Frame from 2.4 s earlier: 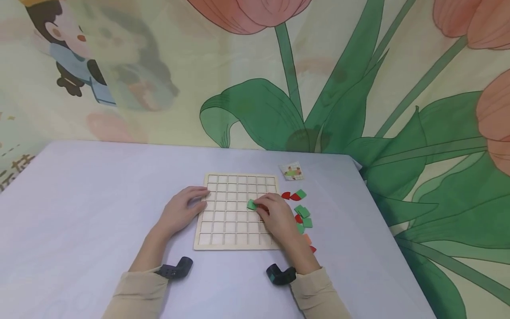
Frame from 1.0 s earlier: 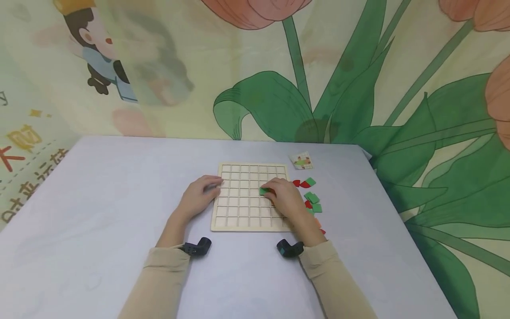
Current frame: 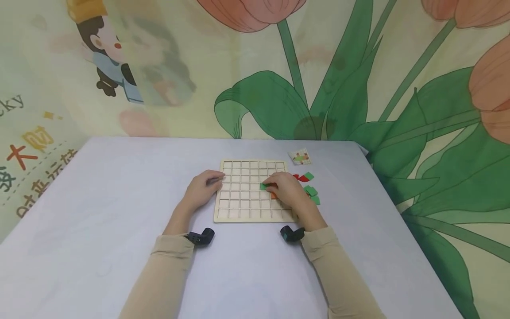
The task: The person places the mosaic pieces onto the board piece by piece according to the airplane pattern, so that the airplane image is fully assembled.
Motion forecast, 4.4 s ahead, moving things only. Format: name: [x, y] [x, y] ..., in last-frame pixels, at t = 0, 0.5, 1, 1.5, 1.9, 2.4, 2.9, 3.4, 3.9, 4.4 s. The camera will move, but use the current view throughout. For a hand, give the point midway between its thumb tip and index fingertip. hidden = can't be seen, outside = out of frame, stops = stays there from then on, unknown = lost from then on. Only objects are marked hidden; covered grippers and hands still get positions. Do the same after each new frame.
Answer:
green square tile: [312, 192] [312, 192] [312, 192] [312, 192] [312, 192] [311, 192] [311, 191] [310, 191] [313, 186] [312, 182]
right hand: [263, 186] [264, 187] [282, 178] [311, 186] [310, 192] [309, 192] [309, 191] [310, 190] [313, 186] [313, 182]

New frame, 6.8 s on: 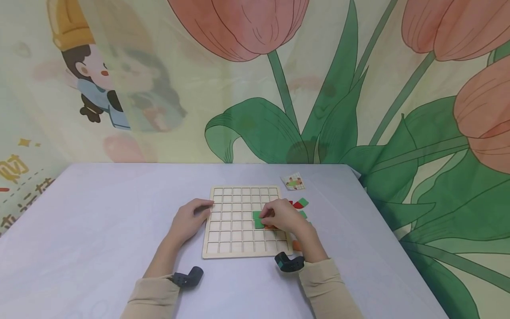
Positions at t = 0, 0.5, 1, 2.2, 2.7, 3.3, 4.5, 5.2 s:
right hand: [258, 222] [258, 223] [257, 224] [255, 225] [255, 225] [255, 226] [299, 214] [299, 215]

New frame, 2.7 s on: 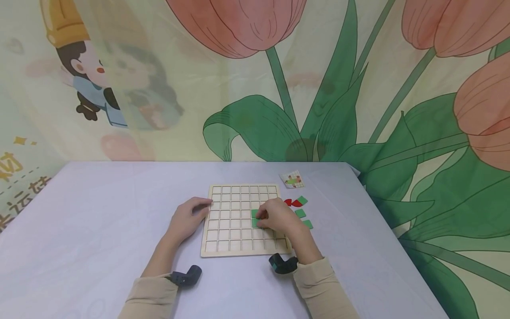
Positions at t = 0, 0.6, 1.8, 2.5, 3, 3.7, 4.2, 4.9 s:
green square tile: [300, 214] [300, 214] [300, 214] [299, 213] [300, 212] [297, 208] [277, 202] [250, 208]
right hand: [254, 224] [254, 225] [298, 213] [298, 213] [299, 214] [298, 207] [278, 201] [251, 208]

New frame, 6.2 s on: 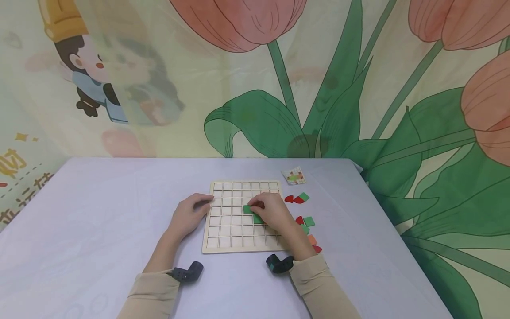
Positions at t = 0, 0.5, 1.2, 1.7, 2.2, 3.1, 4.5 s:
right hand: [247, 208] [247, 209] [246, 210] [247, 211] [247, 211] [269, 194] [304, 197]

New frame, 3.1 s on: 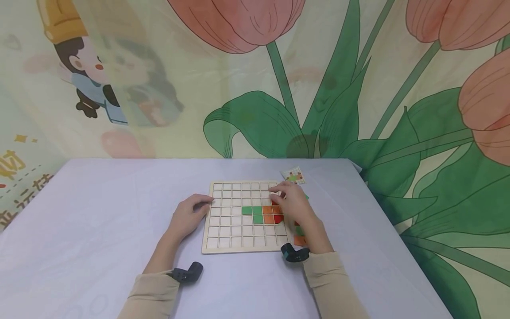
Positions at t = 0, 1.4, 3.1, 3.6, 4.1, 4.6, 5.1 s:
green square tile: hidden [303, 196] [301, 196] [298, 192] [287, 188] [273, 190] [261, 194]
right hand: [268, 195] [303, 197] [303, 197] [301, 191] [288, 186] [274, 188] [262, 192]

